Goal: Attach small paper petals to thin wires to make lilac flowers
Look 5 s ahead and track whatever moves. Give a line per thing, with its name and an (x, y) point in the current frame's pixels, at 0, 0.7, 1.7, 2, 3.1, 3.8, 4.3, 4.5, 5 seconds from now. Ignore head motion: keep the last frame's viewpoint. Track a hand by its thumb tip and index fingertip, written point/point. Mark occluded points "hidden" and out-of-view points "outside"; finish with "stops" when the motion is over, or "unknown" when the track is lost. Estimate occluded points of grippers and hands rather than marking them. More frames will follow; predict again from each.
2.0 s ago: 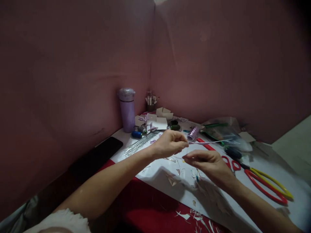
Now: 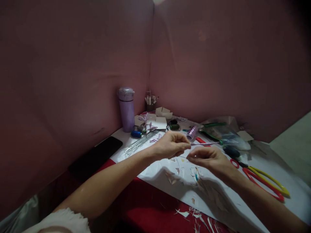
thin wire with lilac-wrapped paper petals: (202, 144) (202, 145) (188, 159) (200, 162) (163, 111) (211, 164) (194, 141) (174, 117) (185, 122)
left hand: (193, 146)/(190, 150) (194, 147)/(188, 150) (171, 150)/(174, 154) (186, 153)/(189, 156) (159, 123)/(163, 124) (194, 166)/(197, 166) (188, 151)/(188, 152) (172, 127)/(173, 127) (179, 131)/(179, 131)
right hand: (187, 157)/(188, 160) (186, 158)/(187, 160) (196, 150)/(195, 150) (198, 145)/(198, 144) (205, 143)/(203, 139) (206, 139)/(207, 138) (253, 147)/(245, 134) (234, 151)/(221, 143) (197, 145)/(190, 136)

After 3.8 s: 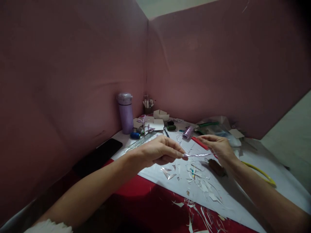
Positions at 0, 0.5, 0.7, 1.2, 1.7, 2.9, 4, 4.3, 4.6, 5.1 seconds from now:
thin wire with lilac-wrapped paper petals: (198, 155) (186, 138) (169, 118) (177, 122) (186, 138) (183, 143) (183, 140) (187, 164) (192, 151) (177, 153)
left hand: (184, 158)/(187, 158) (182, 147)/(182, 148) (167, 126)/(167, 127) (172, 130)/(172, 130) (181, 142)/(179, 146) (178, 149)/(177, 153) (176, 146)/(175, 148) (173, 160)/(178, 164) (182, 157)/(184, 158) (171, 153)/(175, 158)
right hand: (198, 136)/(199, 136) (232, 139)/(226, 129) (219, 144)/(209, 138) (189, 142)/(183, 134) (182, 145)/(183, 148) (180, 150)/(179, 153) (176, 159)/(174, 159) (187, 152)/(185, 152) (183, 154)/(183, 154) (183, 157)/(181, 157)

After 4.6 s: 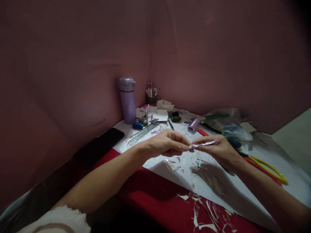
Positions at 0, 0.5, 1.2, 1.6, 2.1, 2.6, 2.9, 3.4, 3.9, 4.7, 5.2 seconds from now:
thin wire with lilac-wrapped paper petals: (202, 144) (184, 145) (183, 147) (192, 139) (180, 140) (196, 154) (204, 145) (221, 178) (207, 143) (193, 130) (204, 150)
left hand: (191, 150)/(193, 151) (176, 145)/(180, 150) (177, 148)/(181, 151) (183, 142)/(183, 144) (163, 138)/(166, 140) (179, 151)/(183, 154) (192, 151)/(194, 152) (212, 182)/(209, 184) (199, 149)/(198, 151) (190, 138)/(190, 141) (195, 156)/(192, 157)
right hand: (190, 146)/(190, 147) (191, 150)/(188, 150) (189, 150)/(183, 149) (186, 146)/(184, 149) (195, 142)/(192, 140) (208, 131)/(207, 130) (188, 144)/(187, 145) (190, 139)/(189, 139) (186, 151)/(189, 160) (192, 142)/(189, 139) (197, 145)/(198, 149)

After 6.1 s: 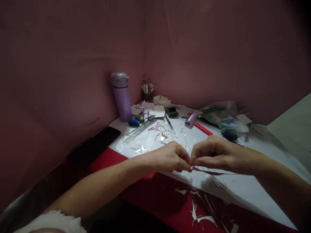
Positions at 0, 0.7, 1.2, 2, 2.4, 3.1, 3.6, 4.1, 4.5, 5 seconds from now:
thin wire with lilac-wrapped paper petals: (207, 172) (183, 151) (188, 139) (194, 156) (198, 143) (190, 158) (189, 135) (176, 128) (186, 125) (190, 130)
left hand: (193, 172)/(192, 172) (176, 152)/(179, 157) (180, 146)/(178, 146) (179, 152)/(185, 156) (190, 147)/(188, 149) (175, 153)/(178, 155) (179, 139)/(181, 141) (165, 131)/(170, 134) (176, 132)/(178, 132) (184, 136)/(182, 138)
right hand: (195, 166)/(195, 172) (198, 155)/(195, 163) (198, 154)/(186, 156) unknown

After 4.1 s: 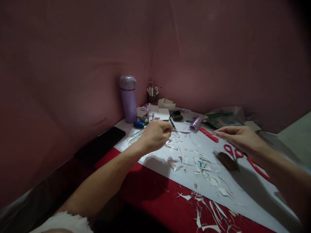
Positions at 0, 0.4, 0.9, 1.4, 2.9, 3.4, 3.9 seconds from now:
thin wire with lilac-wrapped paper petals: (181, 131) (192, 129) (196, 134) (193, 138) (193, 160) (196, 158) (191, 124)
left hand: (171, 134)/(175, 137) (182, 136)/(183, 136) (190, 140)/(187, 141) (179, 141)/(182, 147) (178, 151)/(181, 156) (184, 150)/(186, 155) (179, 128)/(182, 129)
right hand: (212, 132)/(213, 134) (214, 144)/(204, 130) (189, 141)/(190, 144) (188, 147)/(184, 148) (190, 150)/(189, 154) (187, 149)/(188, 151) (185, 154)/(182, 155)

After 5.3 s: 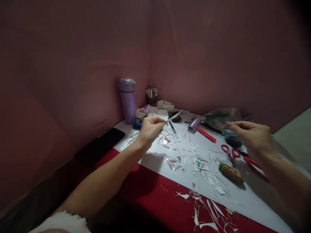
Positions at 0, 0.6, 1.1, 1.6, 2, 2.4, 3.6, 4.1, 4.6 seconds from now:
thin wire with lilac-wrapped paper petals: (173, 117) (185, 129) (186, 148) (188, 152) (192, 147) (190, 149) (187, 151) (191, 152) (187, 150)
left hand: (166, 124)/(167, 124) (177, 132)/(177, 132) (182, 148)/(187, 148) (185, 153)/(189, 154) (190, 155)/(192, 146) (189, 151)/(189, 146) (182, 142)/(183, 144) (190, 142)/(188, 147) (190, 144)/(187, 145)

